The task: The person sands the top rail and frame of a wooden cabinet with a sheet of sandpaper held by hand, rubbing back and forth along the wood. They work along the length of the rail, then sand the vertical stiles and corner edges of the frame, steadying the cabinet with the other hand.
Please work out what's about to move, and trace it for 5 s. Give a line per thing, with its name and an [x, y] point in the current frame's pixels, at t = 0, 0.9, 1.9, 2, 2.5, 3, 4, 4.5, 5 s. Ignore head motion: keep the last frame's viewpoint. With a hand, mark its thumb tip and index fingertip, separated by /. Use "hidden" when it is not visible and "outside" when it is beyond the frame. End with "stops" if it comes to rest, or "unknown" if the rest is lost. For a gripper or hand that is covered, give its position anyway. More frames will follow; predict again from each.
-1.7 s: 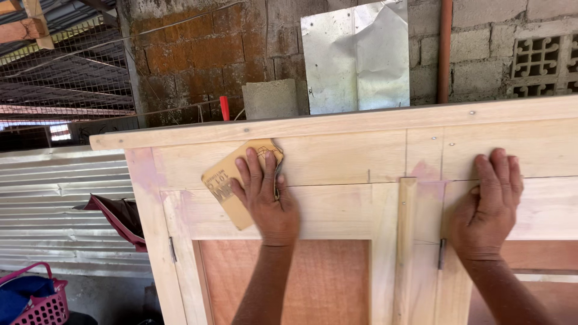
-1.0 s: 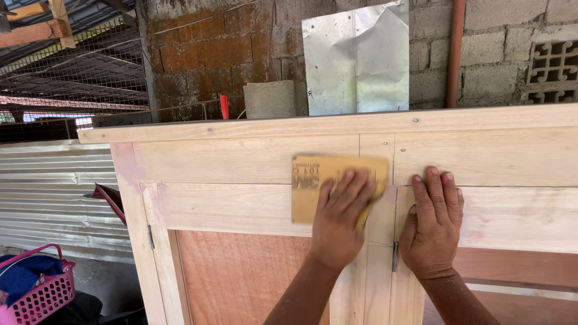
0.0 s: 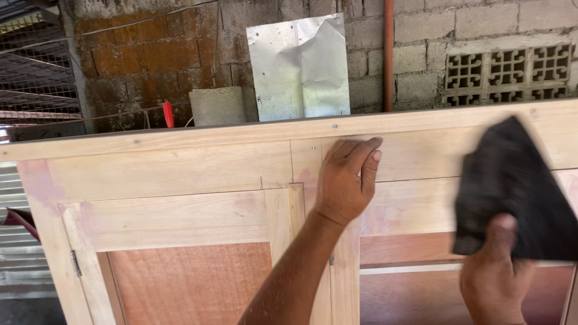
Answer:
tan and black sandpaper sheet: [510, 190] [460, 172] [485, 204] [449, 202] [419, 201] [472, 205] outside [538, 191] [570, 160]
left hand: [376, 150]/[377, 142] [370, 156]/[371, 145] [370, 155]/[370, 148] [371, 154]/[370, 148] [371, 150]/[370, 144] [381, 150]/[380, 143] [447, 165]/[441, 156] stops
right hand: [487, 211]/[487, 190] [430, 195]/[440, 163] [444, 214]/[458, 191] [408, 219]/[424, 196] [385, 220]/[395, 193] [432, 209]/[459, 190] [550, 206]/[572, 192] [520, 214]/[537, 192] [521, 181]/[546, 153]

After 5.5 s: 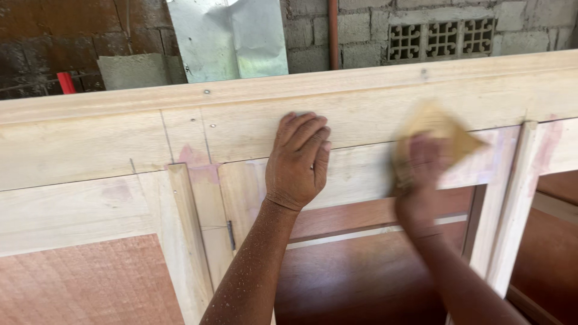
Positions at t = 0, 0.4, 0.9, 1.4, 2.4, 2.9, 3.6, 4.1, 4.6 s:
tan and black sandpaper sheet: [433, 144] [543, 146] [557, 153] [568, 133] outside [574, 158] [576, 129] [573, 155] [563, 170]
left hand: [333, 141]/[330, 130] [446, 137]/[438, 127] [547, 124]/[532, 112] [554, 126]/[541, 114] [547, 131]/[535, 120] stops
right hand: [416, 169]/[411, 138] [505, 180]/[510, 145] [521, 192]/[536, 154] [533, 169]/[545, 132] [539, 130]/[546, 129] [533, 160]/[536, 161] [542, 140]/[545, 139] [537, 163]/[539, 156] [530, 176]/[534, 172]

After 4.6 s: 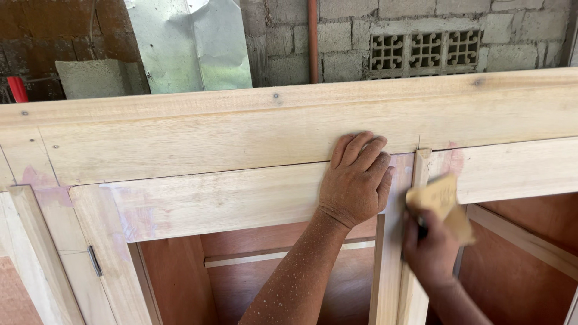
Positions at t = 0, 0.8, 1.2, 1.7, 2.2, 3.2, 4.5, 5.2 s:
tan and black sandpaper sheet: [439, 208] [437, 224] [439, 201] [439, 206] [449, 159] [449, 151] [440, 212] [461, 154]
right hand: [409, 212]/[413, 208] [406, 233]/[406, 221] [411, 218]/[409, 206] [408, 222]/[409, 213] [414, 175]/[415, 167] [414, 165]/[417, 163] [408, 215]/[409, 205] [426, 164]/[452, 135]

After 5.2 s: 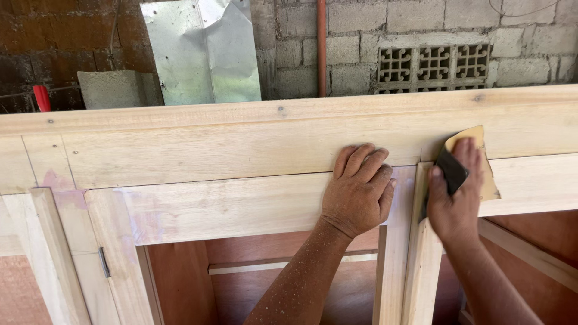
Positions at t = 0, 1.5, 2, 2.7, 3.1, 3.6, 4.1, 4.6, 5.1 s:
tan and black sandpaper sheet: [462, 167] [482, 163] [531, 156] [533, 186] [575, 191] outside outside outside outside
left hand: [393, 182]/[387, 172] [446, 160]/[443, 145] [445, 162]/[441, 149] [447, 165]/[438, 154] [451, 166]/[441, 155] [464, 157]/[459, 149] [528, 160]/[521, 136] [536, 158]/[529, 135] [537, 158]/[531, 135]
right hand: [428, 175]/[454, 148] [459, 196]/[456, 164] [510, 182]/[515, 162] [486, 205]/[501, 183] [523, 204]/[540, 184] [571, 168]/outside outside outside outside

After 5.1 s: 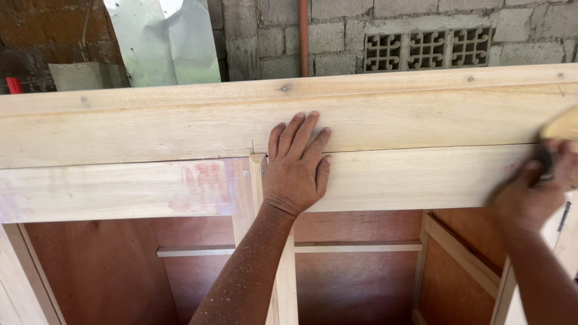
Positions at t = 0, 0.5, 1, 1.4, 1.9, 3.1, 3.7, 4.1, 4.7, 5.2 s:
tan and black sandpaper sheet: [560, 140] [542, 181] [442, 191] [340, 212] [308, 223] [300, 222] [306, 222] [306, 220] [304, 218] [331, 225]
left hand: [327, 155]/[325, 131] [321, 155]/[320, 131] [286, 159]/[293, 136] [271, 165]/[281, 143] stops
right hand: [524, 160]/[532, 136] [493, 191]/[512, 164] [401, 210]/[411, 186] [317, 216]/[322, 216] [288, 220]/[292, 226] [290, 224]/[285, 233] [287, 229]/[288, 235] [282, 227]/[286, 227] [282, 221]/[286, 226] [320, 233]/[319, 235]

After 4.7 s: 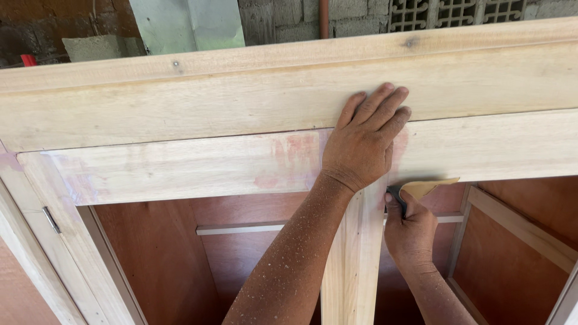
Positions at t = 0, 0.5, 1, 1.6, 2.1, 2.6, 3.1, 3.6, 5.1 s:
tan and black sandpaper sheet: [415, 190] [468, 196] [426, 121] [555, 96] outside outside outside outside outside
left hand: [394, 130]/[405, 111] [388, 132]/[404, 111] [398, 134]/[404, 105] [394, 128]/[404, 98] [402, 127]/[407, 97] [458, 134]/[460, 93] [536, 131]/[544, 91] [534, 133]/[544, 91] [543, 128]/[552, 90]
right hand: [389, 195]/[390, 200] [455, 206]/[448, 208] [390, 167]/[411, 128] [488, 125]/[518, 89] outside outside outside outside outside

